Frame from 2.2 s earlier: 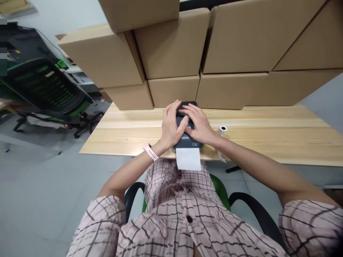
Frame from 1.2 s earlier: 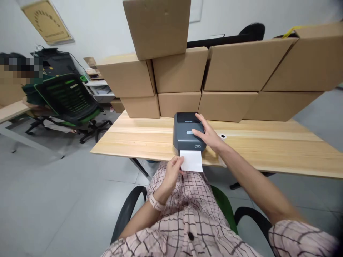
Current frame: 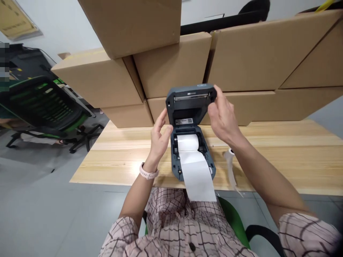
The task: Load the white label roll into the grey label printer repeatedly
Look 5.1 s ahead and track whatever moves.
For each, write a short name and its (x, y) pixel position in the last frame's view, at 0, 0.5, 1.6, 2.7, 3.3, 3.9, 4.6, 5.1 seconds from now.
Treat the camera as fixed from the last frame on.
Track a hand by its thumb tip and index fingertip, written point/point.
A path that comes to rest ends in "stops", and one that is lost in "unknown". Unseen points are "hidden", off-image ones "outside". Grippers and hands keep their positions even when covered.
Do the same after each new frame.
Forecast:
large white label roll: (188, 143) (188, 143) (223, 126) (211, 127) stops
small white label roll: (230, 153) (230, 153) (230, 153) (200, 150) (189, 152) stops
left hand: (173, 123)/(168, 108) (179, 148)/(171, 137) (174, 149)/(177, 138) (175, 149)/(176, 137) (176, 148)/(174, 136) (178, 146)/(172, 135) (181, 143)/(171, 128) (188, 155)/(170, 134)
right hand: (210, 102)/(210, 81) (197, 103)/(201, 79) (219, 129)/(216, 113) (203, 155)/(190, 144) (194, 176)/(185, 164) (200, 176)/(181, 169) (204, 178)/(184, 168) (207, 205)/(192, 186)

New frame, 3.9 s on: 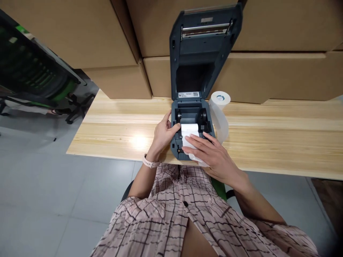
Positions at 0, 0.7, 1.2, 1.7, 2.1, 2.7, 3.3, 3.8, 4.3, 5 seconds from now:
grey label printer: (193, 101) (193, 101) (194, 101) (195, 103) (196, 126) (196, 125) (195, 128) (194, 127) (200, 121) (193, 104)
left hand: (178, 124)/(172, 110) (182, 121)/(171, 101) (189, 134)/(169, 109) (189, 159)/(164, 130) (181, 139)/(166, 117) (183, 141)/(173, 122) (205, 165)/(198, 172) (161, 147)/(165, 151) (165, 128)/(167, 121) (182, 121)/(174, 105)
right hand: (199, 155)/(180, 148) (202, 157)/(183, 148) (204, 185)/(191, 167) unknown

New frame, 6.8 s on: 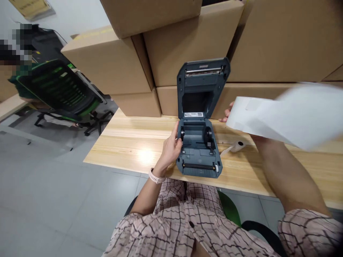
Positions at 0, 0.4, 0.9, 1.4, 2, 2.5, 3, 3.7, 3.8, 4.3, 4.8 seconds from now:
grey label printer: (197, 121) (196, 119) (196, 120) (197, 119) (197, 119) (197, 121) (203, 136) (198, 143) stops
large white label roll: (240, 114) (195, 138) (195, 136) (195, 136) (196, 137) (196, 137) (196, 148) hidden hidden hidden hidden
left hand: (182, 139)/(178, 120) (180, 138)/(177, 121) (180, 138)/(179, 121) (182, 137)/(182, 126) (182, 137)/(182, 127) (191, 163)/(175, 142) (192, 171)/(172, 145) (186, 159)/(171, 139) (185, 160)/(170, 140) (185, 172)/(179, 161) (207, 197)/(201, 213)
right hand: (240, 107)/(219, 110) (194, 148)/(190, 136) (194, 166)/(186, 150) (188, 179)/(181, 161) (192, 180)/(183, 162) (218, 145)/(210, 130) (257, 119)/(220, 99) (213, 163)/(223, 139) (214, 163)/(221, 140) (214, 162)/(220, 141) (213, 163)/(204, 149)

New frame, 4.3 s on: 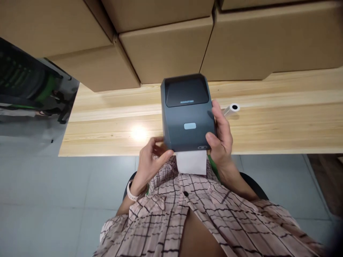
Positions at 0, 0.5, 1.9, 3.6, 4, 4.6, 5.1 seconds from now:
grey label printer: (188, 114) (187, 119) (188, 100) (184, 91) (184, 90) (184, 88) (184, 87)
large white label roll: hidden hidden (184, 110) (237, 72) (212, 88) stops
small white label roll: (234, 109) (234, 109) hidden hidden hidden (258, 114) (184, 119)
left hand: (175, 151)/(168, 139) (199, 174)/(194, 186) (159, 110)/(154, 94) (168, 118)/(172, 111) (167, 119)/(172, 112) (167, 118)/(172, 109) (168, 118)/(171, 108)
right hand: (206, 137)/(213, 111) (205, 138)/(194, 124) (217, 97)/(236, 37) (224, 79)/(236, 31) (206, 92)/(209, 67) (236, 122)/(230, 116) (180, 126)/(167, 116)

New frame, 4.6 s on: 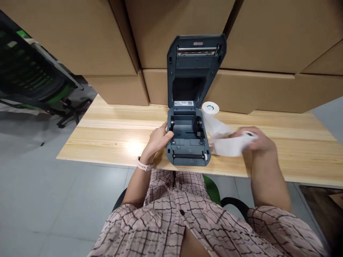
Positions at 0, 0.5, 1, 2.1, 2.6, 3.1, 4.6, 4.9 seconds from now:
grey label printer: (188, 111) (187, 110) (186, 110) hidden (190, 110) (193, 118) (190, 137) (190, 135)
small white label roll: (245, 139) (186, 135) (184, 135) (186, 135) (187, 135) (188, 135) hidden hidden
right hand: (229, 144)/(223, 138) (182, 140)/(171, 131) (183, 148)/(174, 142) (190, 162)/(182, 158) (236, 129)/(221, 113) (244, 69)/(213, 72) (194, 151)/(187, 142) (194, 157)/(190, 141)

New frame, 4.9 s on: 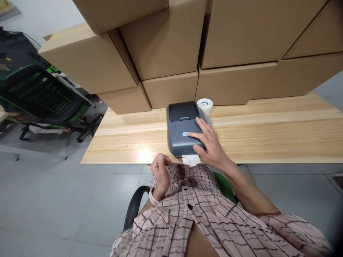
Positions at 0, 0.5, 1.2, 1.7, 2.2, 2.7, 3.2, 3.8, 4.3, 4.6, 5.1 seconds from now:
grey label printer: (185, 128) (186, 121) (184, 111) (183, 110) (184, 110) (184, 110) (183, 106) (183, 108) stops
large white label roll: (205, 107) (205, 107) (205, 107) (205, 107) (205, 107) (204, 109) (195, 116) (184, 126) (181, 124) stops
small white label roll: hidden (184, 130) (184, 130) (184, 130) (223, 127) stops
left hand: (162, 154)/(171, 161) (162, 127)/(161, 112) (176, 126)/(169, 113) (170, 129)/(168, 113) (170, 128)/(169, 114) (169, 129)/(167, 113) (169, 129)/(167, 113) (169, 129)/(166, 112) (169, 128)/(169, 116) (170, 127)/(168, 115) (180, 138)/(167, 123)
right hand: (192, 146)/(187, 134) (207, 124)/(214, 94) (189, 97)/(187, 83) (182, 134)/(172, 126) (225, 133)/(220, 122) (203, 116)/(197, 105) unknown

